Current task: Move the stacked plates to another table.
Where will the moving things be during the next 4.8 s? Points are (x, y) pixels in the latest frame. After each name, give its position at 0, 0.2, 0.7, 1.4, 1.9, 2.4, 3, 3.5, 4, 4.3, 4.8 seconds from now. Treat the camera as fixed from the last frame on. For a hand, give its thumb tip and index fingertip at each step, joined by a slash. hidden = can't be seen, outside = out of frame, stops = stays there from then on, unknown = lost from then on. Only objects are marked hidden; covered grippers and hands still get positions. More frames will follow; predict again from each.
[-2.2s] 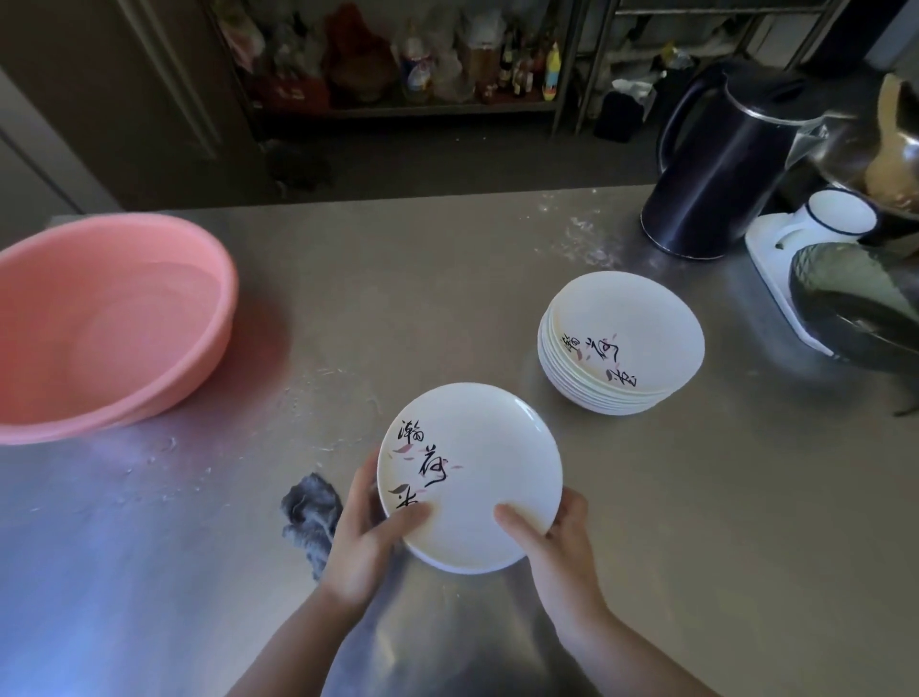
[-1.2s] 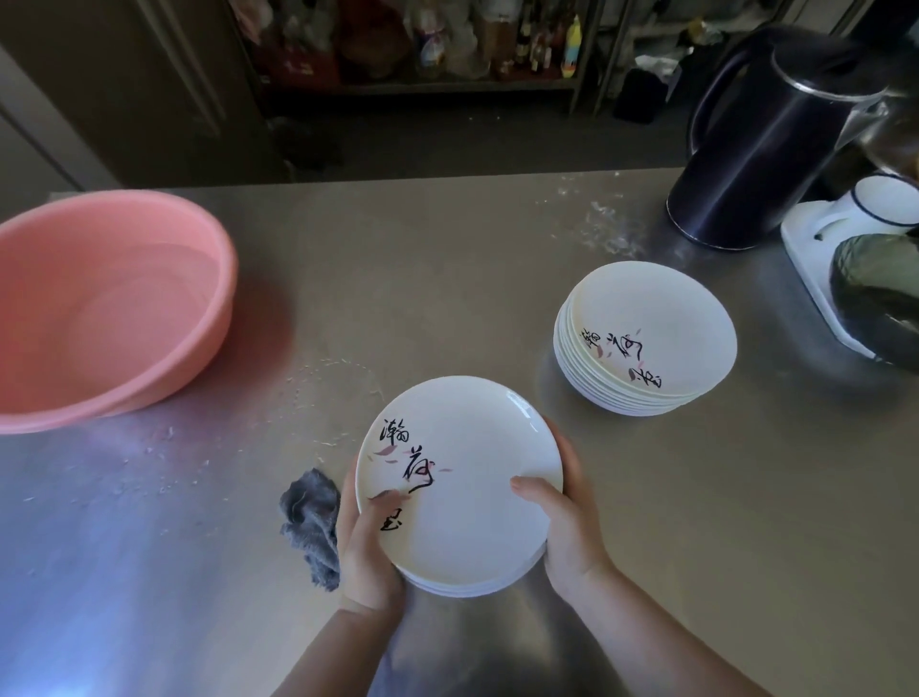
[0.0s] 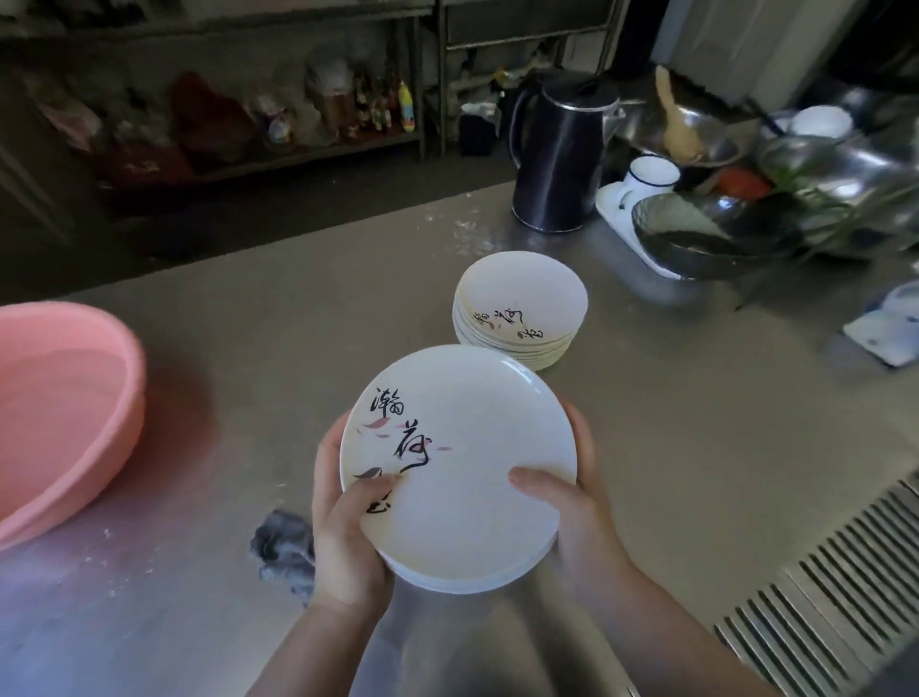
short stack of white plates with calligraphy: (458, 466) (522, 518) (823, 616) outside outside outside outside outside outside outside outside
left hand: (389, 488)/(381, 420) (449, 523)/(451, 451) (725, 576)/(733, 498) outside outside outside outside outside outside outside outside
right hand: (514, 489)/(529, 407) (577, 556)/(606, 467) (880, 689)/outside outside outside outside outside outside outside outside outside

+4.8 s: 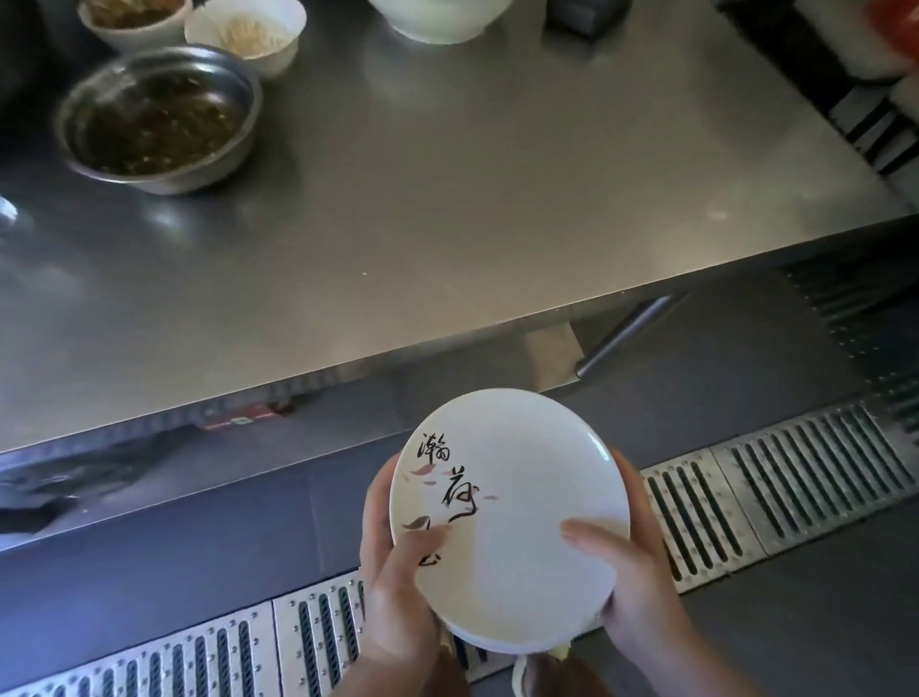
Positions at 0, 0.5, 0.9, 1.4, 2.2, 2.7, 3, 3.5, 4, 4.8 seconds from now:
short stack of white plates with calligraphy: (510, 519) (486, 442) (455, 401) (441, 378) (436, 359) (436, 359) (436, 359) (436, 359) hidden hidden
left hand: (450, 547)/(428, 454) (451, 454)/(442, 413) (428, 409)/(421, 382) (417, 386)/(412, 366) (421, 369)/(412, 347) (424, 440)/(423, 406) (242, 552)/(233, 495) unknown
right hand: (568, 542)/(577, 451) (515, 454)/(524, 410) (474, 407)/(477, 378) (461, 383)/(462, 358) (465, 371)/(477, 345) (461, 445)/(473, 395) (316, 552)/(327, 451) outside unknown

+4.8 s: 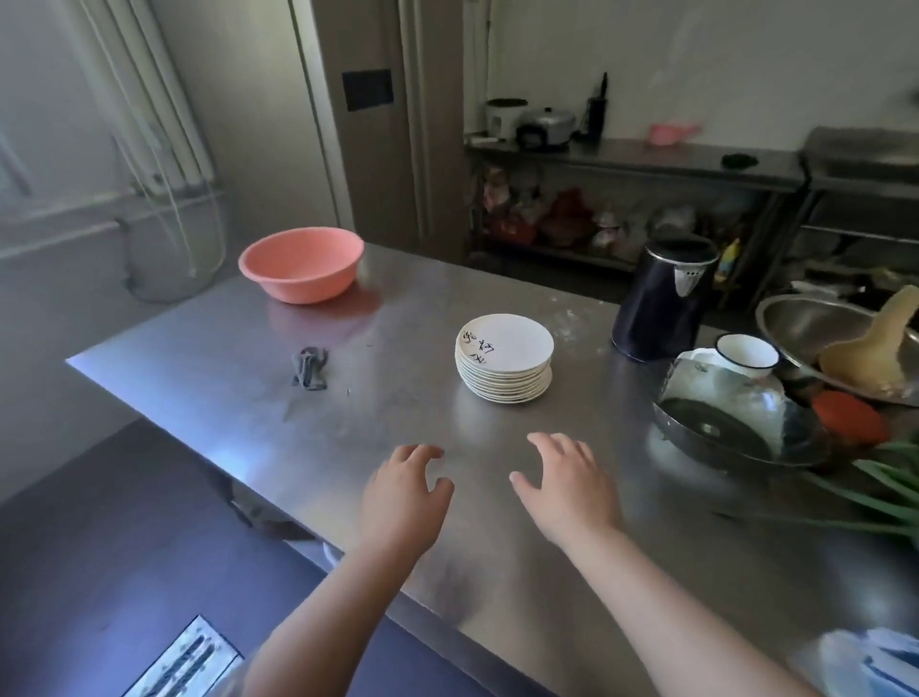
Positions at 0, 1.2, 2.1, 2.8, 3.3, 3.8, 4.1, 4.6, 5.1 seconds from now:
tall stack of white plates with calligraphy: (504, 356) (504, 356) (503, 355) (481, 350) (527, 395) (727, 655) outside hidden hidden
left hand: (441, 474)/(440, 447) (465, 342)/(467, 327) (472, 342)/(478, 339) (448, 334)/(457, 326) (491, 363)/(515, 356) (678, 573)/(728, 541) outside unknown
right hand: (514, 465)/(528, 431) (526, 357)/(551, 339) (525, 351)/(540, 347) (502, 354)/(528, 341) (544, 412)/(587, 400) outside outside unknown

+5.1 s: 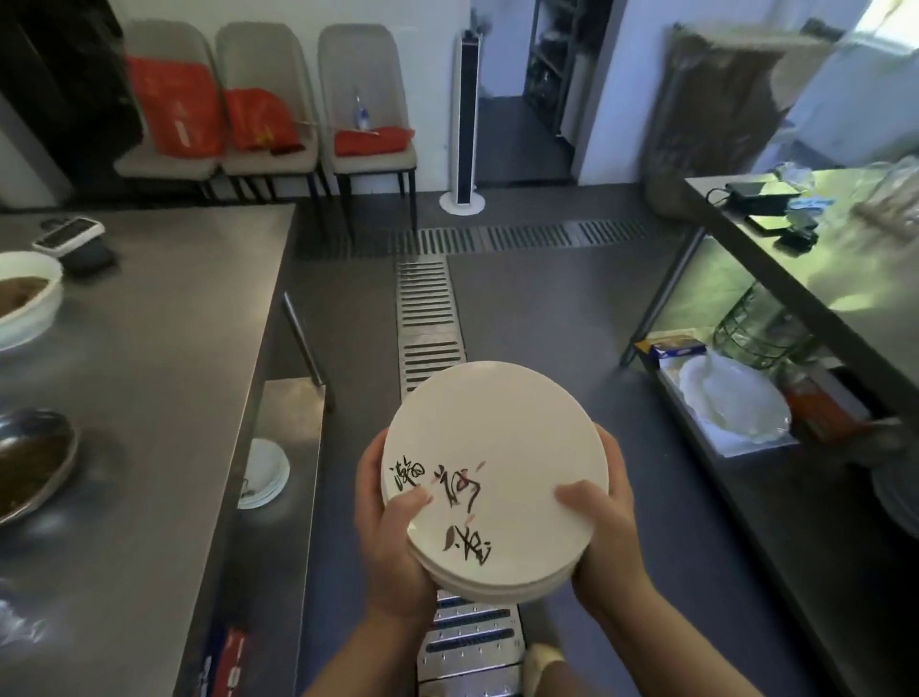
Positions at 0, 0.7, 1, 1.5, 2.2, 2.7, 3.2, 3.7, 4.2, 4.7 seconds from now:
tall stack of white plates with calligraphy: (494, 479) (503, 305) (444, 277) (405, 241) (365, 287) (338, 365) (299, 427) (248, 452) (243, 456) (243, 458)
left hand: (430, 493)/(407, 429) (467, 323)/(442, 294) (425, 287)/(383, 286) (396, 248)/(358, 255) (371, 295)/(335, 320) (343, 375)/(314, 398) (302, 437)/(278, 452) (245, 470)/(224, 477) (236, 481)/(224, 477) (233, 477)/(225, 478)
right hand: (561, 494)/(561, 426) (551, 293)/(532, 267) (485, 258)/(460, 241) (434, 221)/(403, 215) (377, 259)/(345, 267) (346, 341)/(318, 345) (306, 409)/(286, 409) (254, 434)/(240, 433) (247, 437)/(232, 438) (245, 443)/(237, 439)

